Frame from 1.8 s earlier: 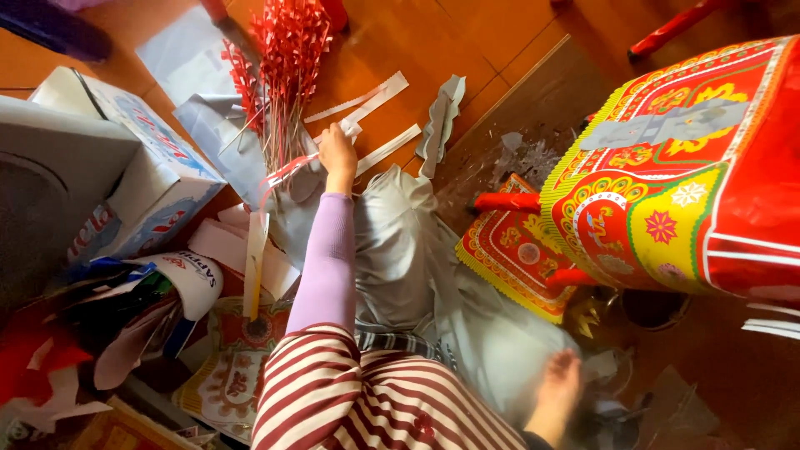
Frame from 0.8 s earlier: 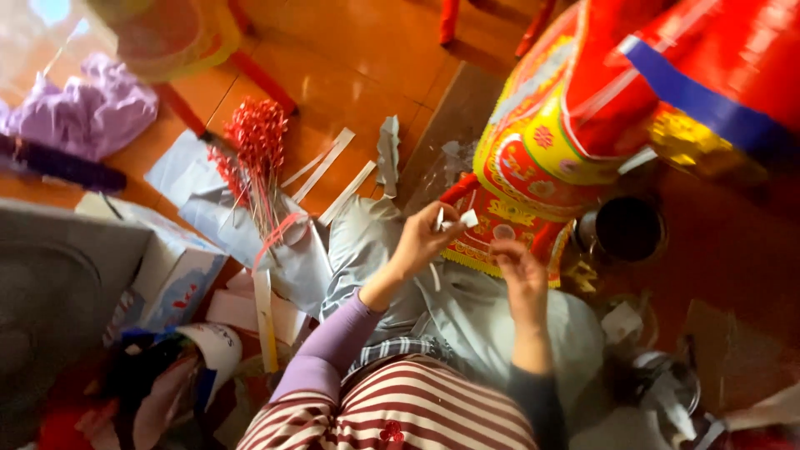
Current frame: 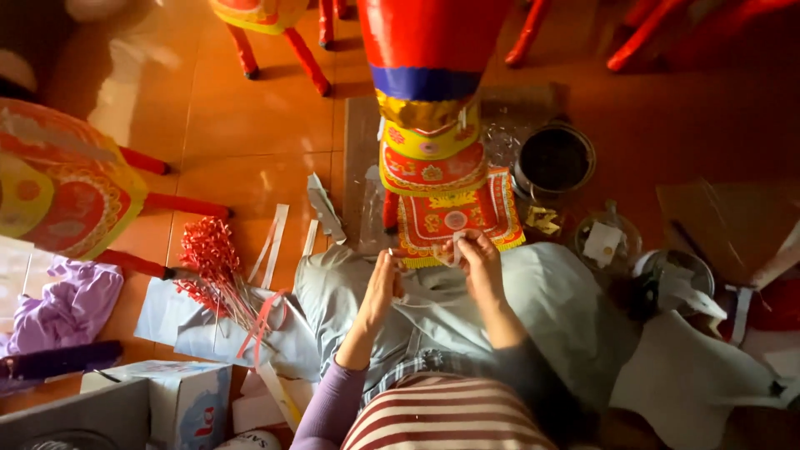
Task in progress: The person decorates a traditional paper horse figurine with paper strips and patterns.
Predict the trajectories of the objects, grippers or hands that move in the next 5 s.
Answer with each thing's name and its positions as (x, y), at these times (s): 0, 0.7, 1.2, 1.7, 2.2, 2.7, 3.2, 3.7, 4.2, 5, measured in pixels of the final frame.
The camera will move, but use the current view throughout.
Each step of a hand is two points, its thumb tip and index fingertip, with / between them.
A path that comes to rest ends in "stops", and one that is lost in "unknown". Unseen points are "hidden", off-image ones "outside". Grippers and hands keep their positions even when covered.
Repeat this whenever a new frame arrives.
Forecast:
white fringed paper strip: (392, 255) (407, 288) (417, 289) (418, 285) (440, 238) (427, 244) (424, 244) (369, 224) (371, 88) (420, 218)
white fringed paper strip: (458, 246) (522, 210) (531, 181) (529, 192) (482, 217) (439, 221) (432, 220) (498, 213) (501, 98) (487, 141)
left hand: (388, 257)/(404, 257) (397, 266)/(402, 266) (415, 290)/(420, 286) (414, 283)/(419, 277) (437, 236)/(443, 225) (429, 226)/(439, 217) (431, 231)/(440, 220) (386, 173)/(391, 157) (379, 74)/(367, 43) (375, 108)/(370, 47)
right hand: (461, 240)/(459, 235) (520, 209)/(519, 204) (531, 160)/(531, 160) (528, 174)/(528, 175) (487, 217)/(481, 210) (450, 228)/(424, 228) (448, 212)/(428, 211) (510, 178)/(508, 174) (518, 83)/(523, 71) (510, 85)/(514, 66)

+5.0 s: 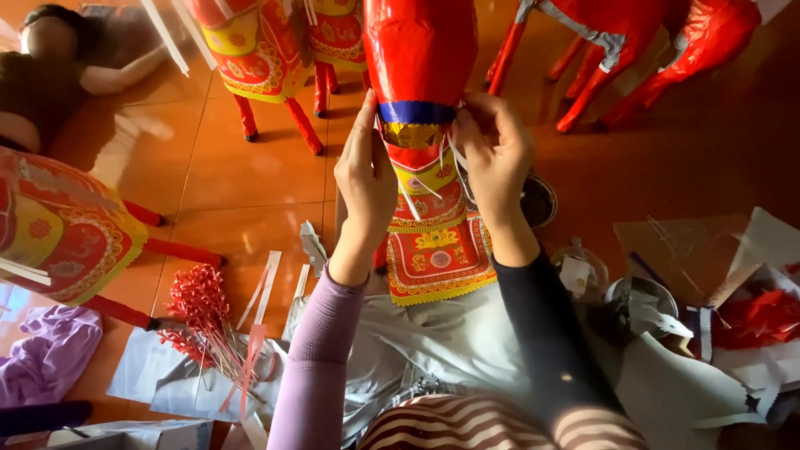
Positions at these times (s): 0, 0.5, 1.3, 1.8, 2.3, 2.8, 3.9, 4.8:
white fringed paper strip: (406, 195) (408, 182) (408, 177) (382, 165) (413, 184) stops
white fringed paper strip: (455, 156) (444, 166) (443, 157) (450, 179) (409, 162) (398, 166) (387, 184) (434, 190)
left hand: (370, 136)/(367, 91) (362, 134)/(365, 100) (366, 142)/(364, 97) (363, 141)/(361, 117) (336, 176)/(324, 155) (401, 132)/(404, 121) (389, 133)/(394, 121) (329, 186)/(299, 143)
right hand: (466, 115)/(466, 102) (459, 127)/(463, 121) (453, 123)/(456, 111) (465, 144)/(460, 140) (432, 223)/(423, 215) (428, 269)/(418, 267) (439, 266)/(432, 263) (458, 256)/(454, 254)

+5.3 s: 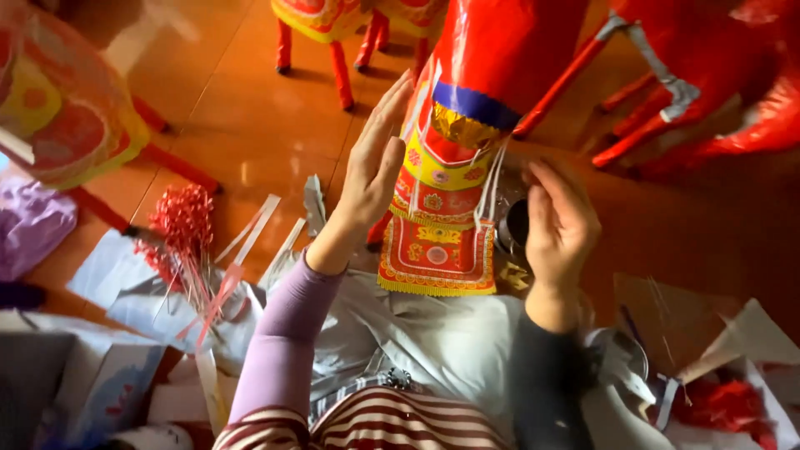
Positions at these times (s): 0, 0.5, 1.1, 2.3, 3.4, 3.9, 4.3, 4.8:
white fringed paper strip: (491, 184) (491, 184) (491, 184) (475, 171) (470, 165) (466, 163) (455, 160) (457, 156)
left hand: (405, 139)/(409, 86) (405, 135)/(416, 81) (406, 133)/(420, 84) (427, 180)/(429, 158) (497, 115)/(511, 38) (478, 123)/(508, 53) (441, 123)/(415, 55) (321, 192)/(320, 176)
right hand: (540, 184)/(539, 163) (514, 163)/(512, 129) (512, 163)/(513, 127) (444, 180)/(491, 147) (451, 198)/(453, 165) (455, 195)/(465, 166) (452, 221)/(458, 198) (472, 283)/(469, 281)

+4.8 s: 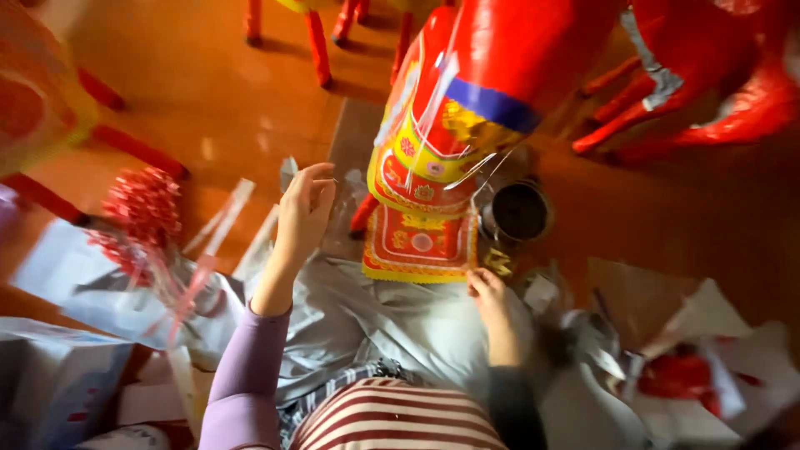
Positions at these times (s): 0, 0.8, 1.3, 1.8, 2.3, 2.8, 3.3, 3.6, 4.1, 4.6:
small round paper ornament: hidden hidden hidden hidden hidden hidden hidden hidden (474, 285) (398, 280)
left hand: (333, 185)/(330, 167) (445, 161)/(421, 128) (446, 152)/(424, 117) (418, 204)/(416, 195) (385, 299)/(388, 296) (356, 296)/(359, 300) (355, 286)/(359, 287) (355, 286)/(359, 287) (391, 296)/(394, 292) (400, 281)/(398, 284)
right hand: (473, 274)/(469, 272) (481, 181)/(513, 144) (471, 175)/(503, 139) (460, 208)/(485, 176) (467, 278)/(469, 261) (551, 304)/(552, 306) (548, 292)/(557, 284) (549, 288)/(551, 284) (479, 292)/(482, 289) (434, 291)/(433, 290)

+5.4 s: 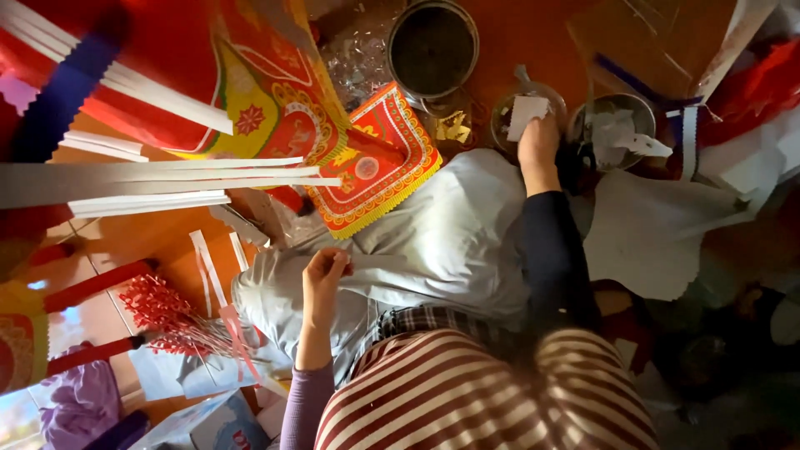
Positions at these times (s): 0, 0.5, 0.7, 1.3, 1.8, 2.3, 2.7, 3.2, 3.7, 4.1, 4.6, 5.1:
small round paper ornament: (345, 256) hidden hidden hidden hidden hidden (305, 234) (291, 242) (292, 247) (64, 240) outside outside
small round paper ornament: hidden (545, 107) (525, 89) (446, 71) (434, 82) (423, 94) (358, 184) (348, 198) (351, 199) (400, 37) (280, 14) (266, 9)
left hand: (342, 254)/(346, 256) (306, 261)/(310, 260) (266, 276)/(268, 277) (262, 282)/(261, 282) (267, 280)/(266, 274) (261, 277)/(257, 269) (300, 243)/(299, 229) (289, 251)/(295, 234) (287, 258)/(289, 240) (80, 264)/(50, 237) outside (1, 274)/outside
right hand: (533, 123)/(533, 130) (542, 114)/(540, 113) (526, 92)/(526, 89) (423, 73)/(421, 71) (415, 76)/(423, 78) (401, 107)/(399, 102) (307, 229)/(296, 224) (292, 263)/(267, 260) (300, 257)/(279, 257) (296, 158)/(287, 150) (110, 211)/(66, 221) (107, 203)/(53, 200)

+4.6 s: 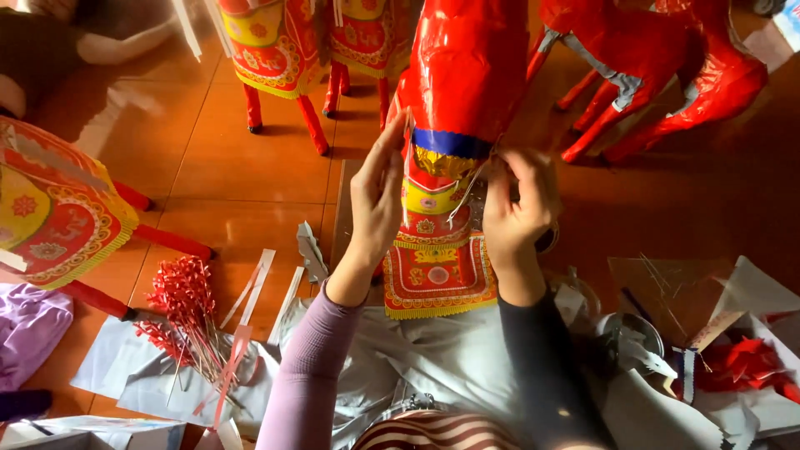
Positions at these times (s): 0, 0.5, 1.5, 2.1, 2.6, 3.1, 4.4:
small round paper ornament: (409, 122) (411, 120) (395, 145) hidden hidden hidden hidden
small round paper ornament: (494, 153) (486, 147) (443, 155) hidden hidden hidden (301, 151)
white paper cutout piece: (651, 354) (651, 354) (651, 354) (651, 354) (651, 354) (651, 354) (636, 342)
left hand: (397, 152)/(398, 116) (403, 159)/(405, 117) (388, 154)/(386, 124) (336, 254)/(334, 249) (327, 293)/(331, 289) (328, 293)/(333, 288) (331, 295)/(338, 291)
right hand: (502, 159)/(507, 150) (504, 156)/(510, 141) (485, 152)/(494, 144) (505, 290)/(513, 291) (650, 375)/(650, 373) (642, 373)/(654, 368) (622, 357)/(639, 351)

